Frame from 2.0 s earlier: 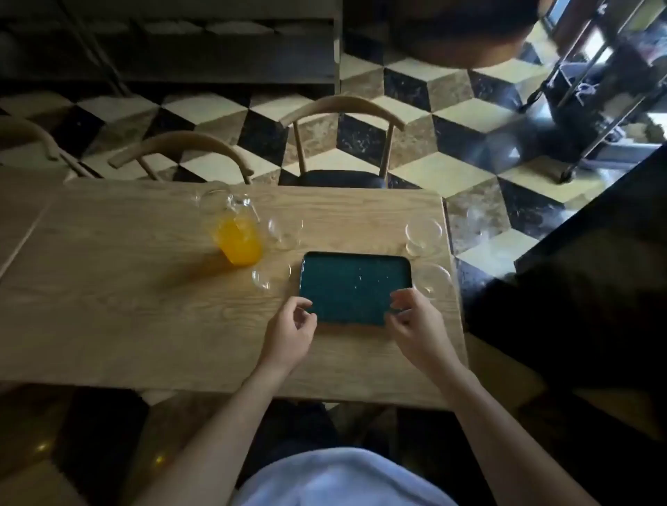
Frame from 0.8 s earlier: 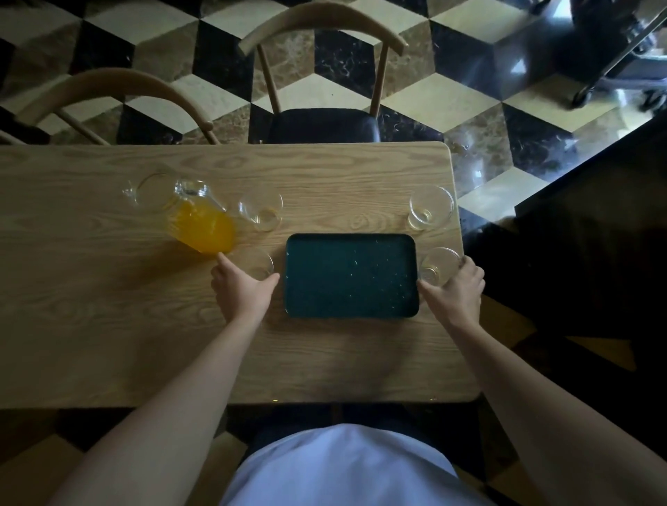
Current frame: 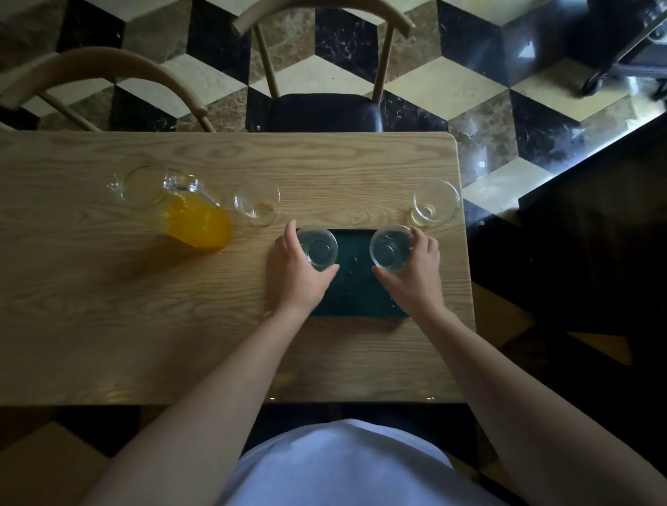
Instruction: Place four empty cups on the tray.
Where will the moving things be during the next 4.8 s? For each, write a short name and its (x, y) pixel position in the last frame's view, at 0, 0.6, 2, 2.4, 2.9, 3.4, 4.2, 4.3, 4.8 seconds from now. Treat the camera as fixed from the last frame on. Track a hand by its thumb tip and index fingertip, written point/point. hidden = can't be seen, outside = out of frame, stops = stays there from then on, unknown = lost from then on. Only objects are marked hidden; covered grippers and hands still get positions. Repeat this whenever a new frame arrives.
clear plastic cup: (317, 249) (327, 235) stops
clear plastic cup: (392, 249) (375, 235) stops
clear plastic cup: (257, 203) (257, 203) (266, 197) (273, 199) (307, 182) (329, 281) (332, 286) (332, 286) (326, 286)
clear plastic cup: (434, 203) (434, 203) (434, 200) (430, 200) (405, 176) (387, 285) (380, 288) stops
left hand: (339, 268)/(291, 222) (343, 253)/(305, 206) (278, 209)/(254, 159) (284, 209)/(260, 168) (325, 202)/(296, 146) (349, 303)/(315, 239) (347, 308)/(319, 254) (347, 308)/(321, 255) (340, 308)/(315, 256)
right hand: (375, 267)/(413, 228) (361, 251)/(395, 212) (411, 207)/(457, 178) (409, 207)/(447, 177) (382, 192)/(428, 142) (365, 306)/(403, 251) (362, 310)/(393, 260) stops

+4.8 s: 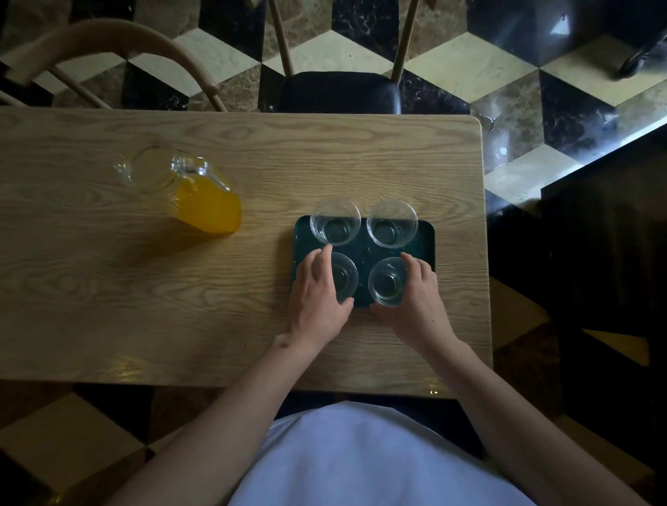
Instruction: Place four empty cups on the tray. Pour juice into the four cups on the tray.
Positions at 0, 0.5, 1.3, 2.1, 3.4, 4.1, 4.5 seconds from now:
ribbed glass pitcher: (192, 192) (192, 192) (177, 186) (168, 189) (471, 362) (464, 363) (472, 361)
left hand: (352, 299)/(328, 246) (246, 263)/(224, 250) (110, 198)/(154, 184) (90, 208)/(140, 191) (389, 337)/(433, 330) (368, 321)/(415, 323) (378, 322)/(419, 323)
right hand: (371, 306)/(406, 253) (360, 261)/(377, 232) (208, 187)/(200, 175) (164, 187)/(166, 172) (489, 345)/(492, 348) (455, 326)/(463, 331) (452, 318)/(464, 330)

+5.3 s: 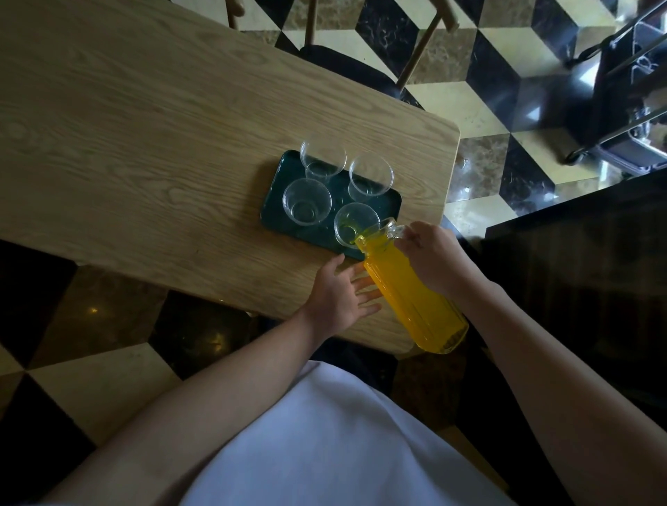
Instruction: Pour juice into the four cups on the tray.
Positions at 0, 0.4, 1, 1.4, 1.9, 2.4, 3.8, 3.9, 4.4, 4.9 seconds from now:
ribbed glass pitcher: (412, 290) (412, 284) (418, 280) (423, 277) (431, 273) (436, 267) (438, 230) (435, 222) (439, 209) (442, 204)
left hand: (345, 258)/(374, 268) (346, 259)/(373, 263) (352, 257)/(376, 258) (355, 255)/(380, 255) (360, 249)/(389, 249) (363, 249)/(390, 244) (385, 219)/(400, 211) (381, 216)/(391, 210) (390, 206)/(393, 202) (395, 203)/(405, 195)
right hand: (397, 238)/(406, 250) (395, 231)/(405, 245) (396, 226)/(405, 238) (400, 221)/(412, 234) (405, 215)/(420, 227) (410, 209)/(423, 219) (442, 188)/(453, 197) (434, 180)/(446, 188) (423, 165)/(439, 171) (418, 166)/(432, 168)

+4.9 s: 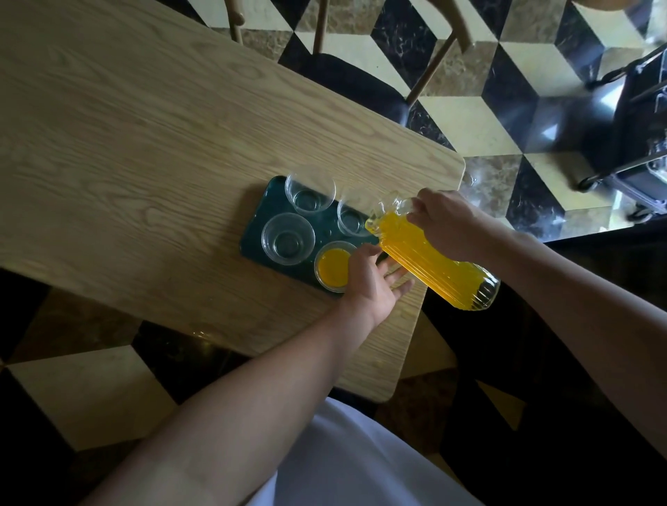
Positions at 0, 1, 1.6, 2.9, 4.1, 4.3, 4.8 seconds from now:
ribbed glass pitcher: (432, 257) (436, 256) (443, 253) (453, 244) (398, 258) (380, 262) (358, 266)
left hand: (383, 250)/(395, 239) (390, 255)/(400, 248) (392, 252)/(402, 246) (396, 242)/(404, 231) (353, 250)/(360, 214) (342, 274)/(343, 234) (324, 282)/(322, 248)
right hand: (410, 213)/(424, 219) (403, 207)/(419, 215) (408, 201)/(424, 208) (427, 175)/(419, 184) (441, 241)/(433, 227) (406, 250)/(403, 237) (345, 234)/(348, 230)

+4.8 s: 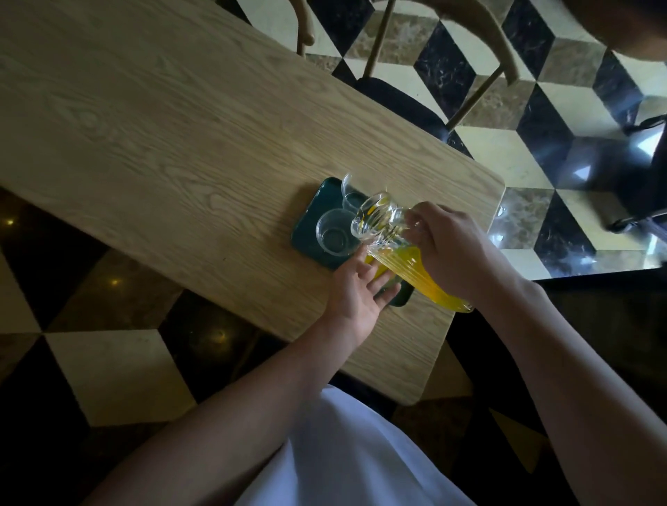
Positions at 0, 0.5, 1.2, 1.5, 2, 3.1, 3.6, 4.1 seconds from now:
ribbed glass pitcher: (412, 258) (411, 262) (410, 260) (412, 261) (415, 261) (418, 256) (421, 252) (403, 246)
left hand: (377, 270)/(374, 242) (375, 273)/(370, 256) (368, 273)/(371, 260) (369, 275)/(370, 262) (370, 276)/(371, 262) (369, 272)/(376, 257) (369, 269)/(379, 251) (354, 263)/(360, 236)
right hand: (407, 224)/(409, 222) (389, 223)/(398, 226) (379, 220)/(392, 225) (380, 221)/(395, 224) (379, 221)/(390, 225) (379, 215)/(391, 217) (383, 210)/(398, 215) (380, 205)/(396, 215)

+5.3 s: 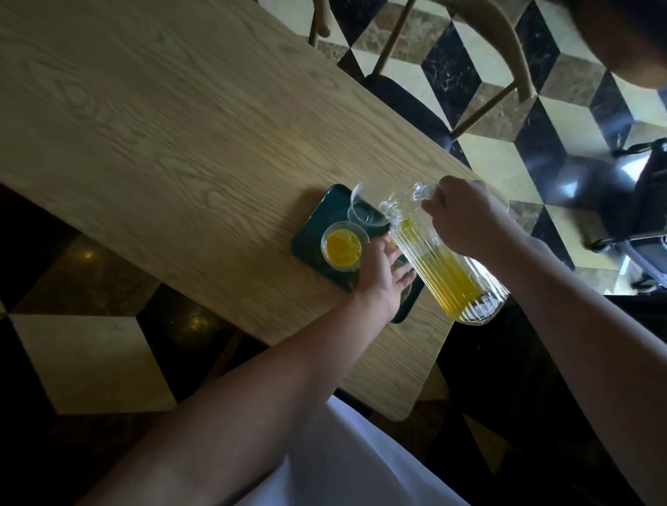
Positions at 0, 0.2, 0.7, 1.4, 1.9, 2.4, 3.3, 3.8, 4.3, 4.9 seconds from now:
ribbed glass pitcher: (445, 258) (446, 252) (448, 250) (454, 250) (461, 247) (465, 235) (469, 208) (474, 199) (455, 205) (432, 238)
left hand: (395, 254)/(392, 239) (393, 250)/(397, 240) (392, 252)/(396, 243) (395, 252)/(398, 243) (400, 253)/(404, 242) (407, 245)/(410, 233) (414, 227)/(428, 214) (422, 224)/(437, 208) (410, 229)/(425, 214) (388, 231)/(396, 216)
right hand: (427, 195)/(443, 210) (423, 193)/(433, 206) (411, 192)/(427, 199) (413, 193)/(425, 203) (415, 191)/(426, 197) (415, 176)/(428, 185) (414, 148)/(421, 155) (394, 147)/(399, 150) (402, 155)/(405, 165) (448, 163)/(443, 166)

